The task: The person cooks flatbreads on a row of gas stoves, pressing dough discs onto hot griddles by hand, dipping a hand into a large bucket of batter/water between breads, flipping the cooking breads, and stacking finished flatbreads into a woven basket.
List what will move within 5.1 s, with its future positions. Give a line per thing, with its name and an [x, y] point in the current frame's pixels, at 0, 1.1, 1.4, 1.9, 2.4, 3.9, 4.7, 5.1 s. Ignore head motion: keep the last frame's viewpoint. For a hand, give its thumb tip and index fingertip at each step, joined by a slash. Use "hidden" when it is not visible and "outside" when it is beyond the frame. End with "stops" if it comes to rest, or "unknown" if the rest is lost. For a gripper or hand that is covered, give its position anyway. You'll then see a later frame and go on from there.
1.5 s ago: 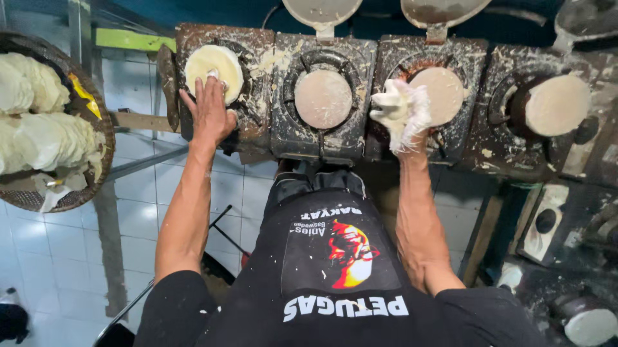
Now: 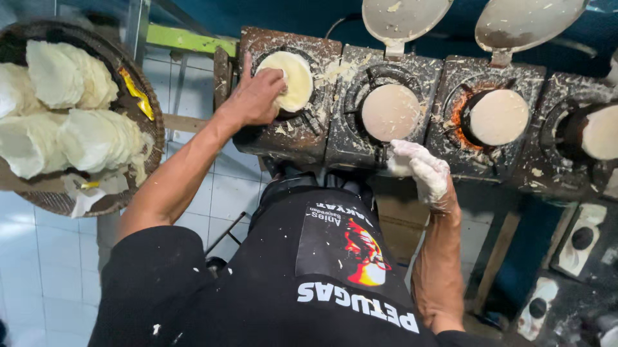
thin round flatbread: [286, 81] [67, 46] outside [39, 73] [52, 71] stops
sticky white dough lump: [413, 164] [325, 136] [312, 132] [286, 145] [299, 151] [304, 78] [309, 68] [342, 89]
left hand: [271, 107]/[281, 90] [59, 50]/[39, 25] outside [33, 84]/outside [62, 86]/[11, 72] [257, 103]/[268, 85] [256, 102]/[268, 87] [251, 98]/[262, 81]
right hand: [427, 162]/[404, 150] [348, 112]/[325, 113] [330, 106]/[308, 108] [294, 127]/[278, 118] [315, 132]/[293, 123] [289, 78]/[301, 64] [313, 67]/[318, 44] [362, 76]/[361, 64]

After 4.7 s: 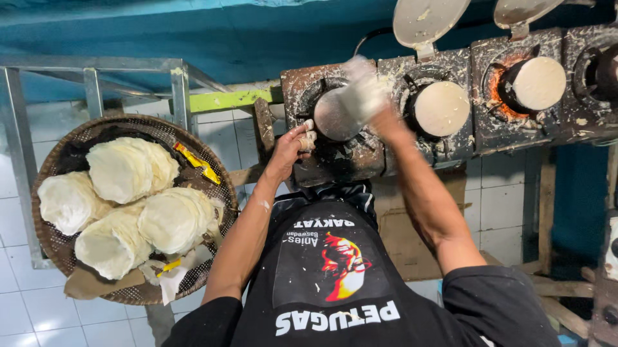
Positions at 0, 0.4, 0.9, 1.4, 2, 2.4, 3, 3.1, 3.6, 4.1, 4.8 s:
sticky white dough lump: [361, 93] [388, 103] [373, 105] [466, 194] [574, 317] outside outside outside outside outside outside
left hand: [309, 138]/[312, 121] [304, 136]/[305, 118] [298, 144]/[301, 130] outside outside outside outside outside outside outside outside
right hand: [367, 91]/[364, 70] [409, 86]/[399, 76] [399, 95]/[375, 90] [499, 169]/[464, 159] [605, 324]/[591, 302] outside outside outside outside outside outside

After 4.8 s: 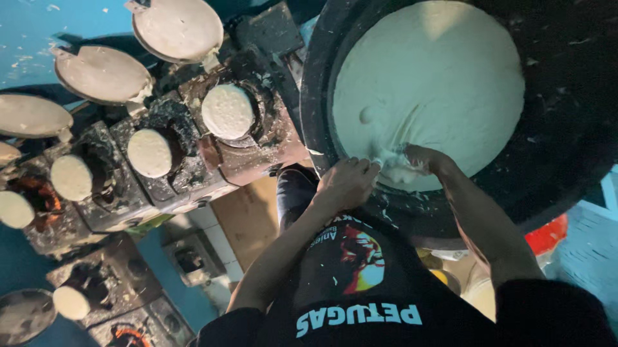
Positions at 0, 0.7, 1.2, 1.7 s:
sticky white dough lump: [396, 162] outside [465, 134] [459, 162]
left hand: [374, 184]/[375, 170] [375, 186]/[381, 177] [207, 147]/[219, 137] [200, 130]/[208, 121]
right hand: [391, 163]/[399, 162] outside [513, 109]/[485, 105] [513, 144]/[482, 131]

